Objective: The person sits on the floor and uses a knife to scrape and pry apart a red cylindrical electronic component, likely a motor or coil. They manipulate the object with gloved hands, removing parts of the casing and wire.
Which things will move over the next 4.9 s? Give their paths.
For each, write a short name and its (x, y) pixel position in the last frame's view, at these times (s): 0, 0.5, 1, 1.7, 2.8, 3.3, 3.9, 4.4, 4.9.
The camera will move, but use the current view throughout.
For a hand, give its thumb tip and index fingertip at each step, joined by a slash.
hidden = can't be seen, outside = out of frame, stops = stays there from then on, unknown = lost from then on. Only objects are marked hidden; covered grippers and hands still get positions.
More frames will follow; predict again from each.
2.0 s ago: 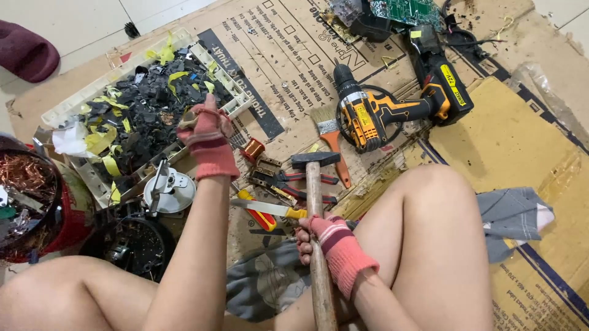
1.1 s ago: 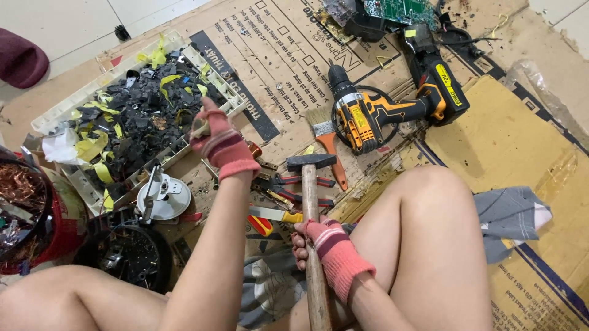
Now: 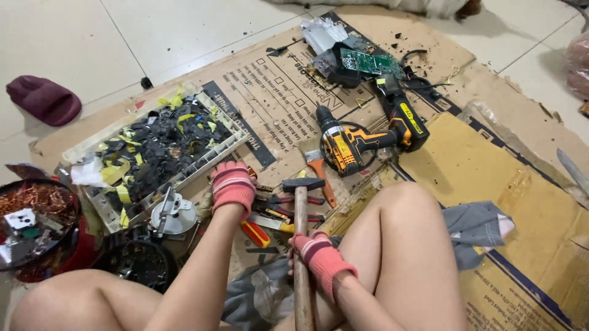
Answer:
red spool of copper wire: (251, 172) hidden hidden (164, 325) outside outside outside outside outside
hammer with wooden handle: (301, 248) (301, 255) (302, 262) outside stops
left hand: (265, 178)/(248, 164) (280, 181)/(266, 169) (302, 195)/(290, 185) outside/(143, 287) outside outside outside outside outside
right hand: (291, 238)/(298, 238) (296, 244)/(302, 242) (286, 242)/(303, 232) (242, 299)/(209, 275) outside outside outside outside outside

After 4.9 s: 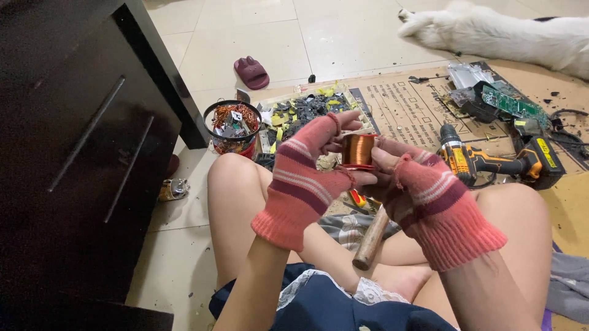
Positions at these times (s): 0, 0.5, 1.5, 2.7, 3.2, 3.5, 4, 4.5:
red spool of copper wire: (358, 151) (358, 146) (357, 158) (391, 146) (391, 149) (384, 156) (375, 166) (372, 170)
left hand: (375, 174)/(360, 116) (372, 173)/(362, 131) (361, 181)/(367, 136) (382, 159)/(374, 157) (374, 160)/(370, 151) (357, 158)/(358, 154) (354, 167)/(353, 164) (350, 177)/(350, 173)
right hand: (375, 151)/(355, 137) (386, 154)/(372, 140) (373, 169)/(368, 147) (393, 170)/(386, 139) (392, 173)/(386, 145) (382, 177)/(378, 152) (367, 191)/(367, 172) (367, 193)/(362, 174)

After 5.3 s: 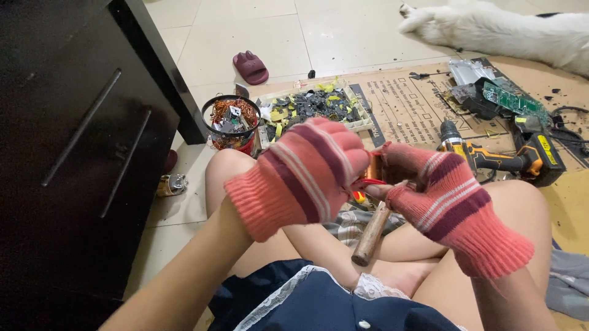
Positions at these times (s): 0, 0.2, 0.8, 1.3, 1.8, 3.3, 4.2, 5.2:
red spool of copper wire: (372, 169) (369, 173) (369, 169) (373, 165) (377, 163) (358, 158) (343, 156) (343, 181)
left hand: (349, 168)/(343, 173) (347, 172)/(342, 175) (347, 173)/(343, 175) (363, 162)/(367, 145) (360, 158)/(367, 139) (322, 154)/(353, 139) (317, 160)/(338, 158) (329, 161)/(340, 176)
right hand: (365, 191)/(366, 176) (365, 196)/(370, 186) (365, 192)/(362, 178) (367, 185)/(369, 175) (371, 186)/(367, 164) (359, 174)/(368, 166) (357, 170)/(366, 148) (345, 180)/(349, 175)

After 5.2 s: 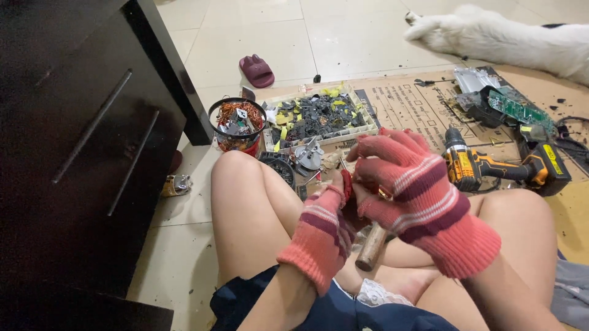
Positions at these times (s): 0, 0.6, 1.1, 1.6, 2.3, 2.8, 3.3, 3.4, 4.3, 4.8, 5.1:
red spool of copper wire: (351, 187) (343, 178) (332, 184) (337, 187) (338, 187) (339, 190) (339, 185) (340, 184) (353, 192) (339, 195) (340, 198)
left hand: (337, 167)/(347, 182) (321, 175)/(353, 171) (304, 161)/(346, 183) (307, 161)/(341, 174) (304, 162)/(344, 201) (307, 165)/(329, 184) (315, 155)/(338, 193) (318, 154)/(340, 190) (326, 161)/(339, 185) (321, 170)/(357, 193) (339, 187)/(352, 191)
right hand: (353, 186)/(358, 181) (349, 182)/(354, 167) (342, 180)/(361, 172) (347, 182)/(350, 179) (358, 177)/(349, 173) (361, 178)/(349, 179) (347, 184)/(351, 175) (346, 181)/(349, 174) (371, 174)/(368, 174) (351, 176)/(350, 166) (351, 181)/(353, 178)

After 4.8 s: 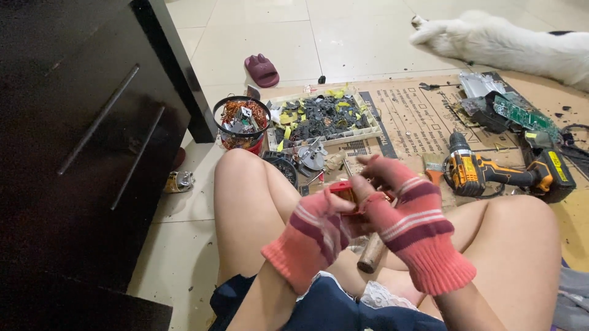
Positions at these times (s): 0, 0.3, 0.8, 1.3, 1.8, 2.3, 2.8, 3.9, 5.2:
red spool of copper wire: (344, 196) (345, 199) (326, 194) (319, 190) (334, 206) (336, 206) (342, 212) (336, 210) (352, 209)
left hand: (326, 171)/(361, 194) (344, 188)/(357, 192) (327, 182)/(331, 184) (330, 186)/(335, 193) (352, 206)/(350, 197) (341, 217)/(345, 202) (345, 230)/(350, 199) (323, 192)/(353, 197) (357, 210)/(363, 218)
right hand: (358, 176)/(357, 167) (357, 182)/(359, 179) (337, 182)/(338, 174) (347, 183)/(341, 180) (360, 201)/(357, 205) (380, 198)/(374, 194) (360, 209)/(375, 226) (354, 206)/(350, 195) (375, 211)/(375, 197)

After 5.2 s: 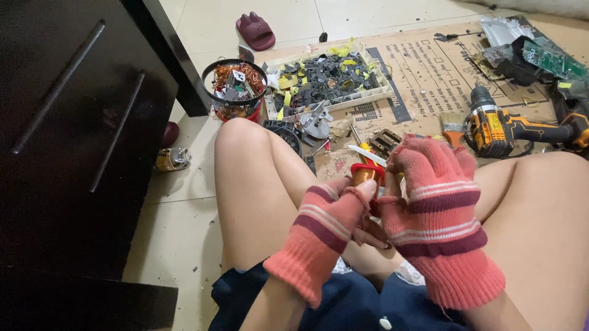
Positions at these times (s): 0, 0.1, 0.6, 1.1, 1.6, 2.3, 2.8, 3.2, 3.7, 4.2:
red spool of copper wire: (367, 180) (367, 180) (367, 181) (342, 185) (346, 178) (359, 175) (364, 176) (385, 177) (396, 182) (399, 181)
left hand: (373, 181)/(380, 190) (376, 184)/(382, 189) (378, 192)/(368, 188) (331, 173)/(359, 190) (325, 171)/(362, 193) (333, 167)/(367, 198) (322, 157)/(376, 207) (354, 158)/(359, 154) (390, 160)/(394, 158) (396, 154)/(395, 153)
right hand: (395, 181)/(395, 164) (395, 176)/(394, 166) (401, 174)/(398, 167) (380, 170)/(369, 159) (364, 185)/(362, 169) (383, 174)/(363, 153) (386, 172)/(366, 150) (411, 167)/(381, 162) (422, 162)/(396, 158) (421, 161)/(399, 155)

